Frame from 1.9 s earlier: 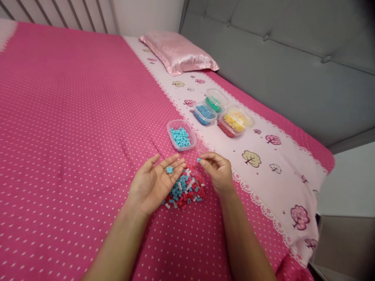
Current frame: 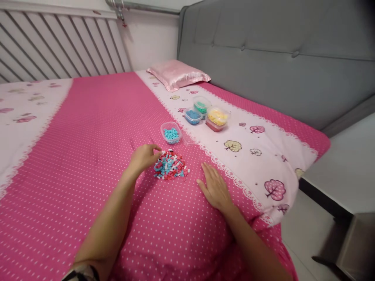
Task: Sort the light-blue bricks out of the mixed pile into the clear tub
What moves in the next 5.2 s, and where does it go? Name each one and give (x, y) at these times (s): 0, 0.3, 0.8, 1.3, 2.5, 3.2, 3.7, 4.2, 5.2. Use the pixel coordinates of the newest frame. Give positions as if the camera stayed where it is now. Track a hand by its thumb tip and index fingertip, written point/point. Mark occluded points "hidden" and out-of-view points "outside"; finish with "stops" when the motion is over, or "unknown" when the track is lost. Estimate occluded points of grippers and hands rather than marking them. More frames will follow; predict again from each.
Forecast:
left hand: (161, 152)/(161, 151) (158, 148)/(158, 148) (163, 159)/(167, 156) (163, 160)/(164, 158) (154, 149)/(159, 147) (154, 152)/(154, 152) (159, 158)/(158, 158) (157, 153)/(157, 156) (163, 150)/(164, 152)

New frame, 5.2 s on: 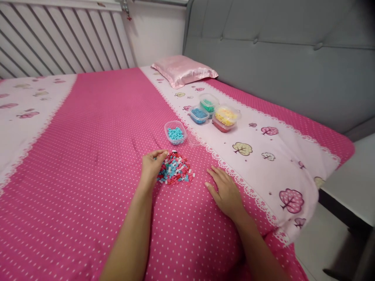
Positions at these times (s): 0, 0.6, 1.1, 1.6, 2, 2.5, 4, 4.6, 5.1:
left hand: (167, 151)/(168, 153) (170, 159)/(174, 154) (170, 160)/(170, 157) (165, 148)/(162, 151) (155, 148)/(162, 147) (174, 158)/(176, 154) (165, 150)/(162, 152) (159, 149)/(157, 153) (159, 166)/(160, 164)

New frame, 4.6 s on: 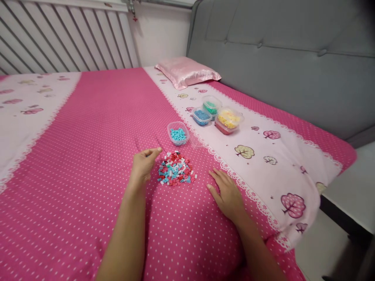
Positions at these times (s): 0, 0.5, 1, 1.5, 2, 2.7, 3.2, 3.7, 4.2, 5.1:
left hand: (162, 149)/(160, 153) (161, 166)/(162, 164) (163, 167)/(163, 166) (163, 152)/(157, 156) (154, 147)/(157, 149) (167, 177)/(164, 173) (173, 163)/(170, 158) (166, 166)/(165, 165) (167, 166)/(167, 166) (153, 147)/(164, 147)

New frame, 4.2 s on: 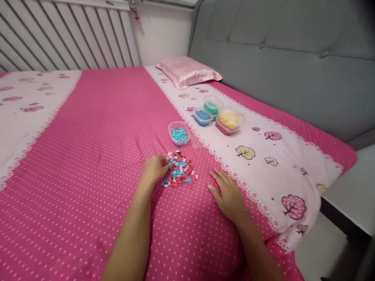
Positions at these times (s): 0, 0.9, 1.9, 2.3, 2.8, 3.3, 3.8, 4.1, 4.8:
left hand: (168, 166)/(168, 166) (155, 147)/(166, 146) (170, 170)/(166, 173) (170, 167)/(166, 171) (159, 153)/(160, 151) (155, 146)/(163, 149) (175, 160)/(174, 160) (174, 167)/(178, 162) (180, 162)/(177, 160)

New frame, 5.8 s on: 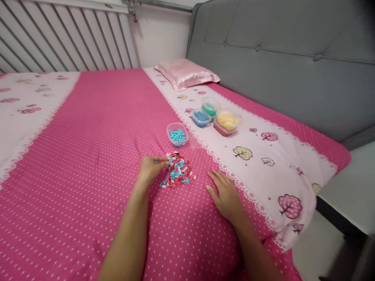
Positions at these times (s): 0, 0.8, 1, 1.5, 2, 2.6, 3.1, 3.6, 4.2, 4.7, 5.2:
handful of light-blue bricks: (156, 162) (155, 160) (153, 164) (147, 160) (161, 128) hidden hidden hidden hidden hidden hidden
left hand: (170, 164)/(168, 162) (171, 159)/(168, 162) (164, 154)/(161, 158) (143, 151)/(148, 149) (153, 121)/(160, 117) (156, 100)/(172, 104) (162, 152)/(161, 150) (174, 155)/(174, 150) (168, 152)/(174, 150) (166, 149)/(176, 147) (172, 157)/(178, 156)
right hand: (209, 185)/(209, 174) (208, 185)/(209, 173) (209, 185)/(209, 173) (209, 185)/(209, 173) (211, 183)/(209, 173) (212, 183)/(210, 173) (213, 184)/(211, 173) (211, 181)/(211, 171) (177, 153)/(172, 152) (200, 152)/(187, 147) (189, 162)/(187, 157)

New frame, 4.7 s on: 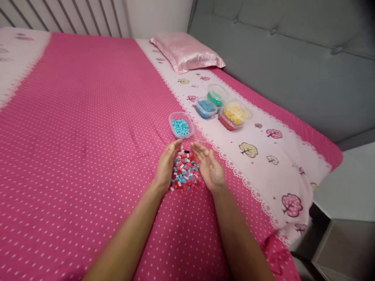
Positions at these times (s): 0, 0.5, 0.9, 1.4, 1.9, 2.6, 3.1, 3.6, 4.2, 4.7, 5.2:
left hand: (174, 144)/(183, 142) (177, 152)/(183, 151) (166, 142)/(181, 138) (165, 142)/(167, 147) (170, 174)/(174, 174) (175, 171)/(185, 169) (170, 169)/(176, 170) (172, 155)/(170, 152) (170, 168)/(173, 165) (169, 169)/(171, 169) (168, 154)/(169, 151)
right hand: (211, 148)/(195, 142) (196, 159)/(192, 152) (205, 144)/(190, 136) (219, 163)/(216, 160) (229, 167)/(225, 165) (229, 170)/(225, 167) stops

